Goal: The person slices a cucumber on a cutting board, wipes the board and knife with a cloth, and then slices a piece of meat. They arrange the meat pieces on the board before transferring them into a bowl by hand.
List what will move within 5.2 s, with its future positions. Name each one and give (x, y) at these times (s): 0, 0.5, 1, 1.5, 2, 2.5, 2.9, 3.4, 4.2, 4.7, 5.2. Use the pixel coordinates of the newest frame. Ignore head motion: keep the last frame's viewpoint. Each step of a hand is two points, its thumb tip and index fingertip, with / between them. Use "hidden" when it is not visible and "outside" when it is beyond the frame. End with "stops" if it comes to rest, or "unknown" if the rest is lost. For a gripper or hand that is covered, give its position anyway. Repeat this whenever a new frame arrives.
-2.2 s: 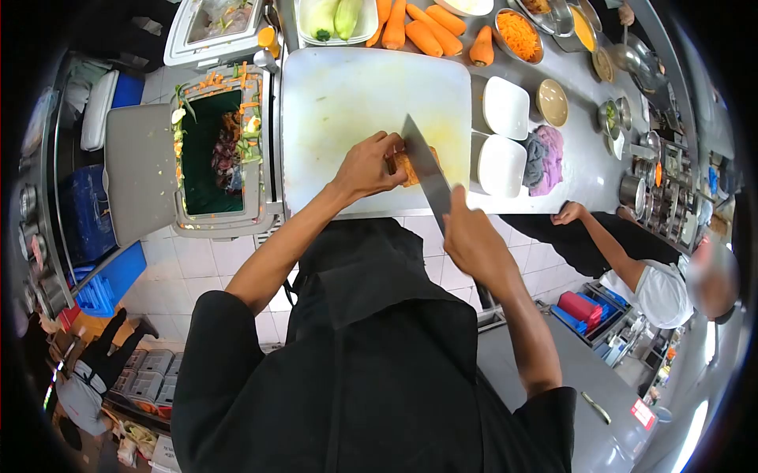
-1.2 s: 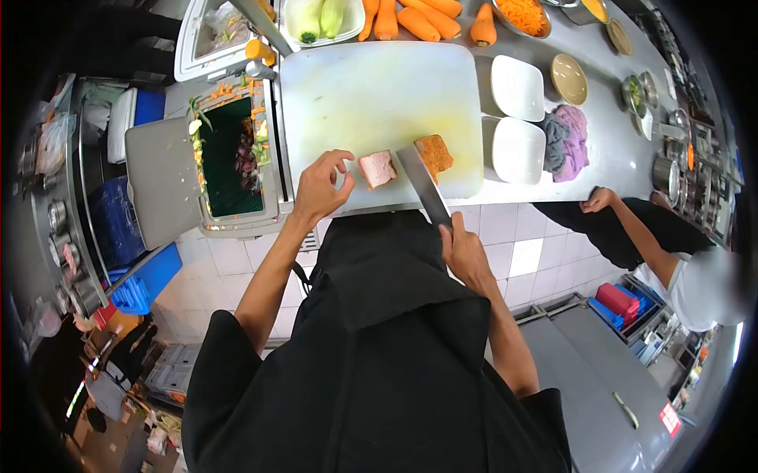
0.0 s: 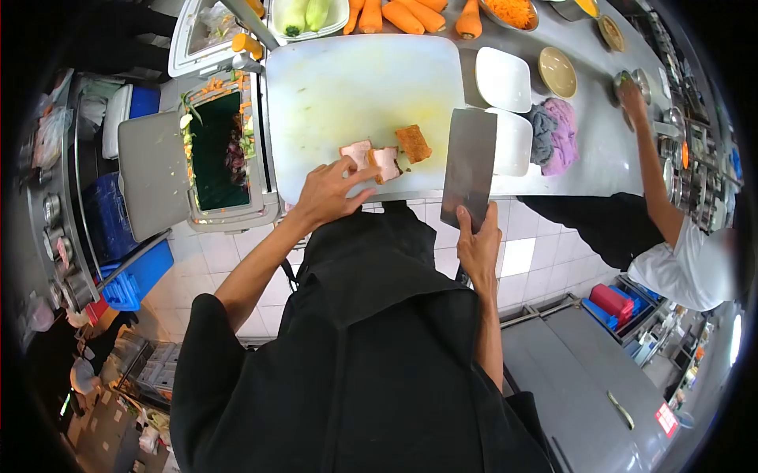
steel cleaver: (469, 175) (470, 178) (442, 148) (425, 150) (425, 133) (418, 130) (409, 119) (424, 150) (431, 156) (420, 129) (503, 131)
left hand: (370, 188)/(380, 168) (373, 174)/(385, 160) (407, 153)/(397, 124) (406, 141)/(399, 125) (410, 139)/(405, 125) (406, 140)/(401, 124) (406, 139)/(399, 123) (411, 141)/(404, 124) (412, 142)/(408, 123) (391, 145)/(386, 127) (382, 140)/(373, 122)
right hand: (462, 204)/(473, 200) (465, 209)/(476, 210) (454, 194)/(466, 185) (453, 210)/(456, 184) (456, 191)/(457, 167) (446, 179)/(450, 152) (429, 169)/(435, 144) (435, 208)/(441, 190) (442, 210)/(446, 194) (429, 173)/(434, 164) (505, 162)/(513, 153)

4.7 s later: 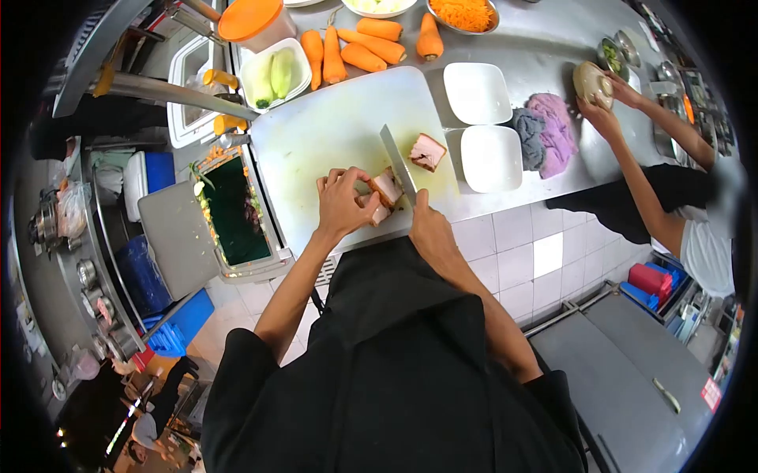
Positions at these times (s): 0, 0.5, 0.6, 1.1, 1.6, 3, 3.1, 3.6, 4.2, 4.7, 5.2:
steel cleaver: (400, 169) (476, 155) (507, 157) (536, 148) (531, 144) (293, 154) stops
brown-crusted roast pork belly: (386, 189) (387, 189) (387, 189) (384, 183) (373, 205) (373, 205) (373, 205) (398, 188) (379, 198) (394, 194) (400, 188)
left hand: (375, 192)/(366, 176) (363, 192)/(351, 177) (366, 206)/(357, 194) (396, 193)/(378, 164) (382, 137)/(348, 103) (390, 121)/(369, 80) (386, 119)/(373, 83) (393, 211)/(390, 176) (370, 216)/(355, 184) (385, 200)/(368, 176) (407, 201)/(372, 166)
right hand: (417, 210)/(420, 201) (484, 187)/(492, 175) (509, 187)/(518, 174) (541, 182)/(547, 165) (540, 176)/(546, 165) (415, 159)/(424, 122) (418, 158)/(427, 126) (413, 162)/(426, 153) (398, 202)/(384, 172) (401, 213)/(397, 177) (407, 217)/(424, 174)

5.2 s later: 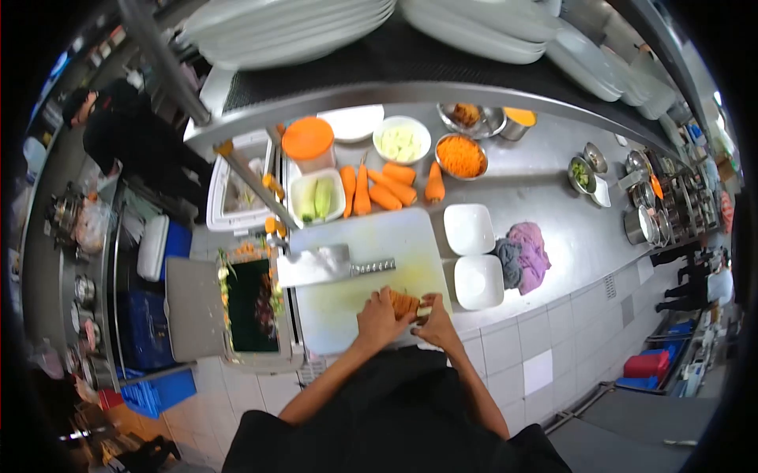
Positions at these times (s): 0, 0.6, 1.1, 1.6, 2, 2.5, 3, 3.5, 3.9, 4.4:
steel cleaver: (323, 265) (323, 265) (323, 265) (323, 265) (323, 265) (323, 265) (323, 265) (323, 265) (323, 265) (342, 283)
brown-crusted roast pork belly: (405, 305) (396, 308) (387, 309) (390, 247) (376, 235) (384, 232) stops
golden-crusted roast pork belly: (465, 115) (465, 115) (465, 115) hidden hidden hidden (405, 279) (410, 290) (374, 311) (337, 329)
left hand: (411, 313)/(386, 284) (411, 316)/(394, 283) (413, 310)/(391, 281) (420, 242)/(388, 218) (399, 236)/(373, 207) (405, 217)/(378, 196) (356, 220)/(344, 221) (411, 308)/(400, 274) (373, 329)/(361, 303) (332, 345)/(314, 324)
right hand: (409, 327)/(425, 294) (517, 266)/(525, 254) (523, 264)/(528, 246) (478, 120)/(483, 108) (483, 135)/(487, 123) (484, 93)/(492, 81) (422, 291)/(414, 264) (425, 300)/(424, 295) (391, 266)/(389, 258) (379, 292)/(375, 275)

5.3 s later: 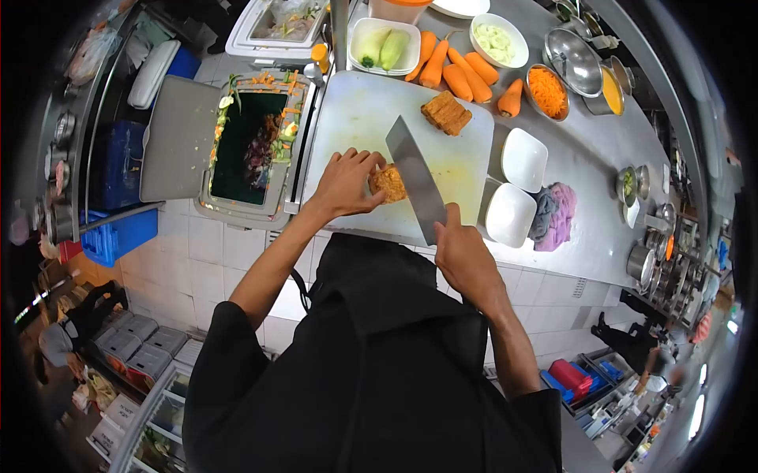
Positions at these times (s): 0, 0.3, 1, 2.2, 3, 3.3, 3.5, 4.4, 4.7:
steel cleaver: (417, 180) (407, 186) (393, 165) (396, 181) (401, 196) (456, 201) (456, 206) (460, 202) (465, 232)
brown-crusted roast pork belly: (447, 114) (447, 114) (447, 114) (447, 114) (447, 114) (447, 114) (447, 114) (447, 114) (464, 118)
golden-crusted roast pork belly: (387, 183) (391, 184) (392, 185) (376, 186) (358, 191) (403, 173) stops
left hand: (381, 186)/(380, 162) (381, 187)/(381, 163) (383, 187)/(382, 164) (363, 192)/(360, 172) (341, 215)/(342, 193) (358, 214)/(357, 191) (360, 214)/(357, 191) (434, 136)/(421, 109) (468, 132)/(455, 97)
right hand: (438, 224)/(449, 216) (431, 229)/(443, 221) (427, 213)/(432, 190) (410, 226)/(417, 215) (414, 235)/(422, 228) (455, 231)/(464, 227) (457, 235)/(467, 231) (465, 235)/(475, 228) (462, 264)/(472, 257)

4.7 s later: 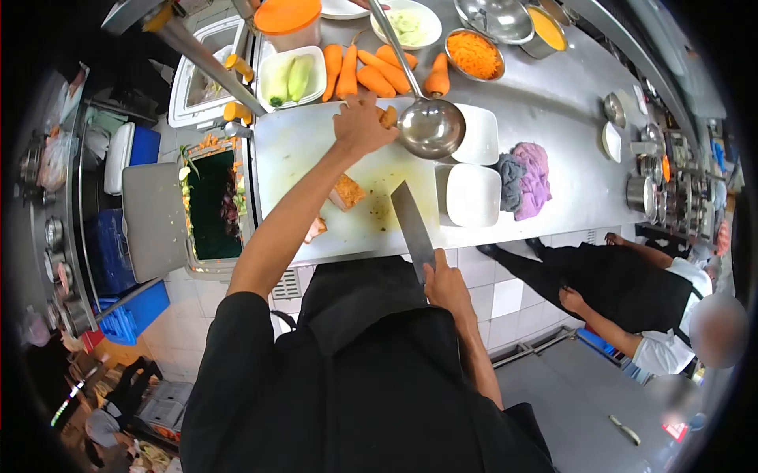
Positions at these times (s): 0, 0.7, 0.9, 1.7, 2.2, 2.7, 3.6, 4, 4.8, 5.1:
steel cleaver: (415, 233) (423, 223) (421, 220) (350, 197) (350, 201) (357, 201) (335, 183) (346, 195) (416, 209) (444, 201)
brown-crusted roast pork belly: (386, 117) (432, 124) (432, 124) hidden hidden hidden hidden hidden hidden hidden
golden-crusted roast pork belly: (346, 193) (346, 193) (346, 193) (345, 203) (346, 202) (347, 201) (338, 198) (340, 203) (343, 211) (356, 200)
left hand: (394, 129)/(371, 99) (424, 111)/(396, 75) (309, 167)/(288, 157) (336, 204)/(328, 189) (336, 200)/(330, 187) (337, 195)/(330, 184) (336, 195)/(326, 184) (334, 196)/(325, 186) (333, 213)/(322, 200) (351, 223)/(324, 191)
right hand: (426, 264)/(437, 253) (436, 254)/(442, 246) (433, 250)/(440, 243) (376, 225)/(385, 207) (380, 229)/(387, 212) (387, 227)/(395, 213) (382, 211)/(374, 189) (375, 223)/(380, 208) (430, 240)/(438, 231) (450, 230)/(457, 225)

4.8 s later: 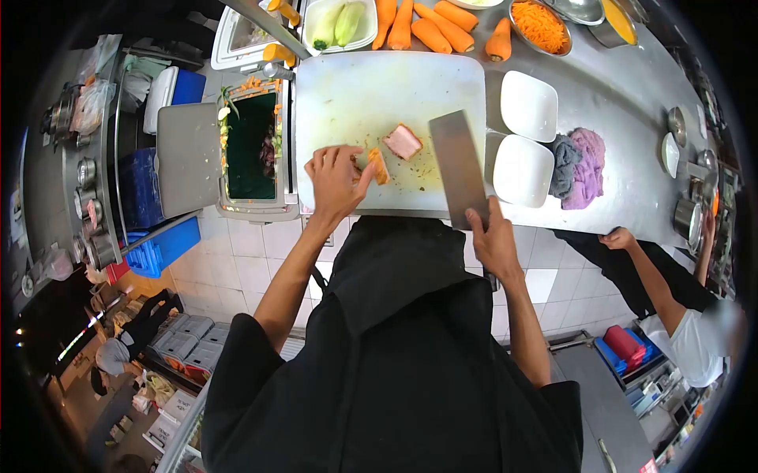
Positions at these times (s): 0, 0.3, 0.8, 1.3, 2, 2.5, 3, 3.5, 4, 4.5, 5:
steel cleaver: (459, 173) (491, 170) (482, 175) (481, 170) (466, 165) (414, 156) (354, 172) (342, 149) (362, 166) (381, 167) (482, 163)
golden-crusted roast pork belly: (381, 163) (396, 153) (368, 154) (369, 162) (399, 139) (365, 164) (365, 166) (363, 165) (361, 167) (349, 176) (389, 148)
left hand: (370, 164)/(360, 149) (387, 177)/(363, 140) (382, 169)/(359, 130) (379, 185)/(358, 128) (338, 199)/(310, 160) (371, 177)/(349, 153) (354, 171)/(343, 154) (355, 171)/(345, 154) (353, 168)/(343, 152) (333, 189)/(323, 176) (386, 163)/(380, 132)
right hand: (470, 209)/(479, 201) (492, 203)/(501, 199) (486, 211)/(492, 206) (485, 203)/(494, 202) (473, 194)/(484, 186) (435, 194)/(447, 186) (382, 208)/(389, 194) (383, 188)/(377, 168) (396, 211)/(391, 181) (401, 210)/(409, 199) (487, 192)/(498, 186)

